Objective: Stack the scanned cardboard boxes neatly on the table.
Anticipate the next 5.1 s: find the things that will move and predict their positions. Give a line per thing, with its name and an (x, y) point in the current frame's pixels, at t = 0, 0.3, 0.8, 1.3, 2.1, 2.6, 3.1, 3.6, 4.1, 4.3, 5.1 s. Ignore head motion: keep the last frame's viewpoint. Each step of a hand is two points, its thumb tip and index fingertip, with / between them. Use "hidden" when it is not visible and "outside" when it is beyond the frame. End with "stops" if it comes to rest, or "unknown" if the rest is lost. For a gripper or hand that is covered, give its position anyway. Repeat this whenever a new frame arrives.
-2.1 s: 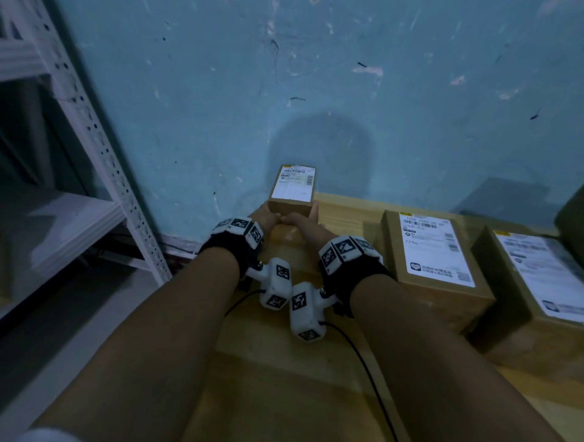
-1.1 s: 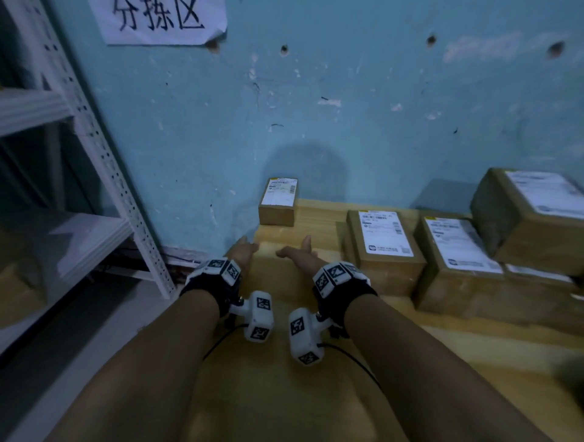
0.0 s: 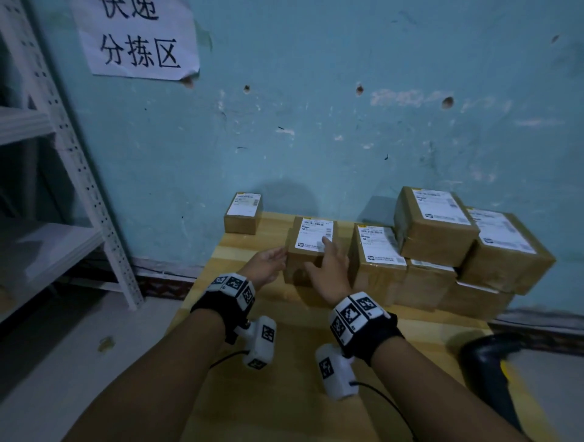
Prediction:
cardboard box with white label: (311, 248) (310, 248) (286, 219) (282, 217) (275, 209) stops
cardboard box with white label: (434, 224) (434, 224) (434, 224) (434, 224) (434, 224) (434, 224) (416, 220) (400, 215) (397, 207) (393, 206) (388, 216)
left hand: (284, 267)/(282, 251) (278, 276)/(284, 255) (267, 239)/(271, 221) (243, 235)/(237, 211) (238, 230)/(226, 206) (301, 218)/(302, 205) (424, 220)/(418, 214) (407, 210)/(407, 213) (400, 215)/(398, 216) (395, 212)/(395, 213) (392, 212)/(368, 219)
right hand: (306, 263)/(324, 238) (308, 262)/(338, 249) (277, 223)/(302, 218) (273, 233)/(281, 212) (269, 215)/(288, 199) (333, 200)/(343, 191) (455, 227)/(473, 217) (428, 221)/(444, 211) (411, 216)/(429, 203) (404, 213)/(425, 200) (411, 228)/(438, 218)

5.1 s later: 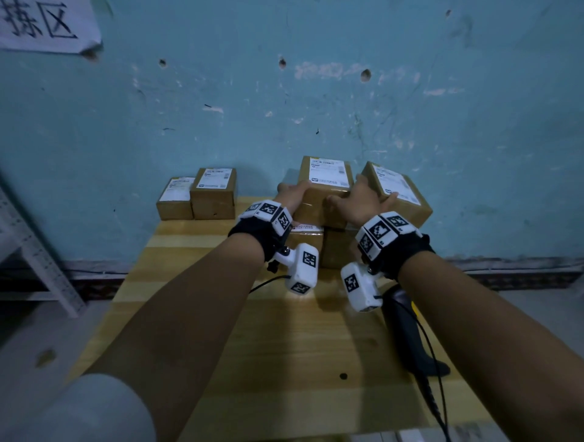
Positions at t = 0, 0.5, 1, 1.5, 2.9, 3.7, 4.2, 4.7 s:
cardboard box with white label: (325, 189) (311, 168) (243, 160) (246, 213) (255, 202) (254, 195) (254, 190) (250, 188)
left hand: (312, 181)/(295, 190) (294, 170)/(283, 176) (212, 161)/(206, 167) (219, 217)/(217, 223) (214, 199)/(217, 180) (218, 203)/(220, 183) (216, 203)/(219, 183) (208, 201)/(211, 176)
right hand: (331, 194)/(356, 183) (311, 184)/(333, 164) (231, 184)/(256, 157) (231, 226)/(256, 204) (233, 224)/(243, 207) unknown

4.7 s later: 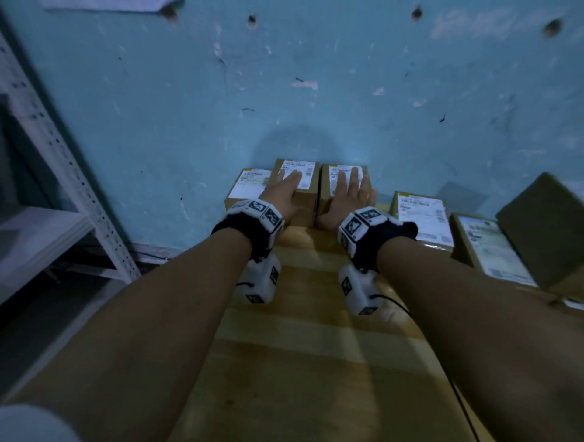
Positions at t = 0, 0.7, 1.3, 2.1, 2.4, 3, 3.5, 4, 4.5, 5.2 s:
cardboard box with white label: (422, 221) (425, 237) (411, 245) (309, 276) (260, 215) (246, 138) (247, 162) (245, 162) (248, 162) (257, 162)
left hand: (291, 205)/(296, 173) (405, 258)/(408, 242) (398, 217)/(385, 232) (295, 250)/(306, 275) (215, 192)/(243, 204) (223, 120)/(234, 121) (225, 141)/(234, 147) (213, 150)/(222, 156) (216, 151)/(249, 166) (236, 147)/(252, 156)
right hand: (317, 216)/(342, 172) (408, 250)/(417, 243) (429, 216)/(405, 229) (310, 298)/(317, 279) (244, 243)/(254, 218) (247, 135)/(252, 127) (248, 155)/(253, 145) (324, 160)/(343, 155) (354, 190)/(358, 193) (362, 190)/(363, 190)

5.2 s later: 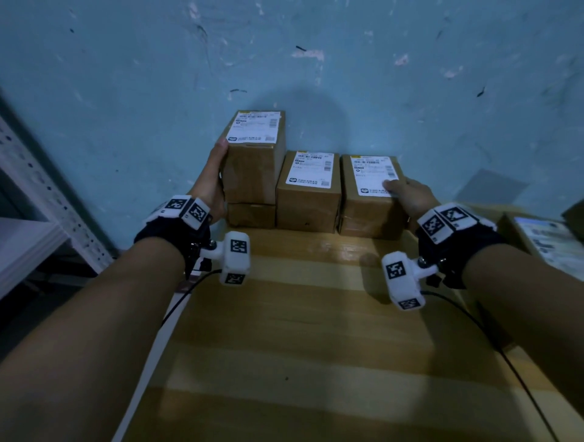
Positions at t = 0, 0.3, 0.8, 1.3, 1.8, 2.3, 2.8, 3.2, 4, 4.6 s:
cardboard box with white label: outside outside outside outside outside (559, 211) (559, 216) outside (371, 144) (322, 147)
left hand: (225, 138)/(246, 148) (213, 142)/(237, 149) (220, 138)/(245, 156) (214, 147)/(213, 174) (299, 127)/(301, 157) outside outside outside (234, 120)/(209, 126) (241, 124)/(234, 144)
right hand: (383, 185)/(383, 184) (385, 185)/(386, 192) (380, 180)/(391, 193) (408, 176)/(417, 190) (554, 192)/(539, 195) outside outside outside (455, 111)/(435, 141) (353, 118)/(340, 145)

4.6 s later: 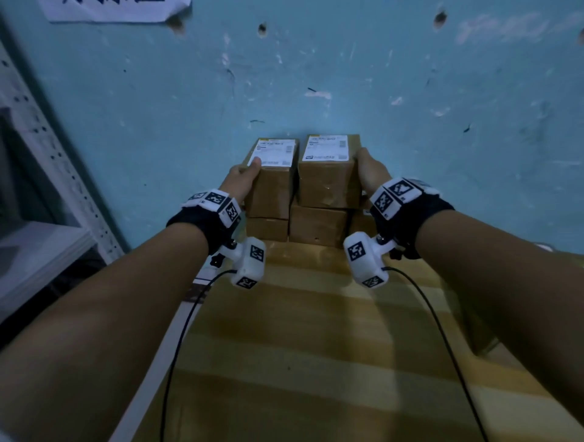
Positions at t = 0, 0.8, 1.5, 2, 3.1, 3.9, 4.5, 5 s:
narrow cardboard box with greenish label: (525, 285) (525, 285) (525, 285) (525, 285) (506, 305) (502, 299) (574, 297) (574, 297)
left hand: (260, 151)/(252, 166) (260, 151)/(228, 159) (368, 138)/(346, 147) outside/(544, 230) (535, 315)/(463, 282) (526, 319)/(470, 264) outside outside
right hand: (354, 148)/(343, 170) (348, 146)/(346, 170) (565, 171)/(529, 211) outside (563, 335)/(537, 326) outside outside outside

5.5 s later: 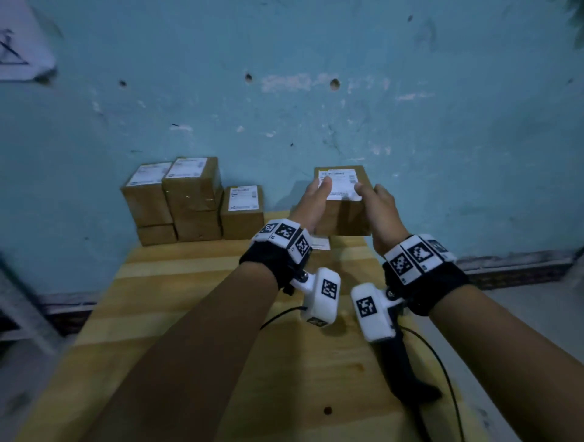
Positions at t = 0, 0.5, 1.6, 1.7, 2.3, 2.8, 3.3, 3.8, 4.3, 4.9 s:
cardboard box with white label: (342, 200) (233, 199) (226, 182) (224, 183) (227, 184) stops
narrow cardboard box with greenish label: (320, 247) (320, 247) (320, 247) (320, 247) (320, 247) (320, 247) (320, 247) (320, 247) (309, 253) (268, 180)
left hand: (334, 174)/(329, 178) (246, 178)/(248, 185) (227, 187)/(213, 172) (213, 181)/(196, 164) (187, 194)/(193, 170) (185, 196)/(192, 170) (197, 197)/(185, 160) (278, 243)/(271, 224) (295, 263)/(302, 250) (262, 198)/(244, 166)
right hand: (350, 184)/(353, 195) (246, 190)/(268, 190) (234, 189)/(267, 176) (230, 193)/(253, 167) (226, 204)/(224, 176) (221, 204)/(221, 173) (219, 184)/(231, 156) (309, 209)/(326, 201) (305, 248)/(318, 249) (259, 184)/(287, 165)

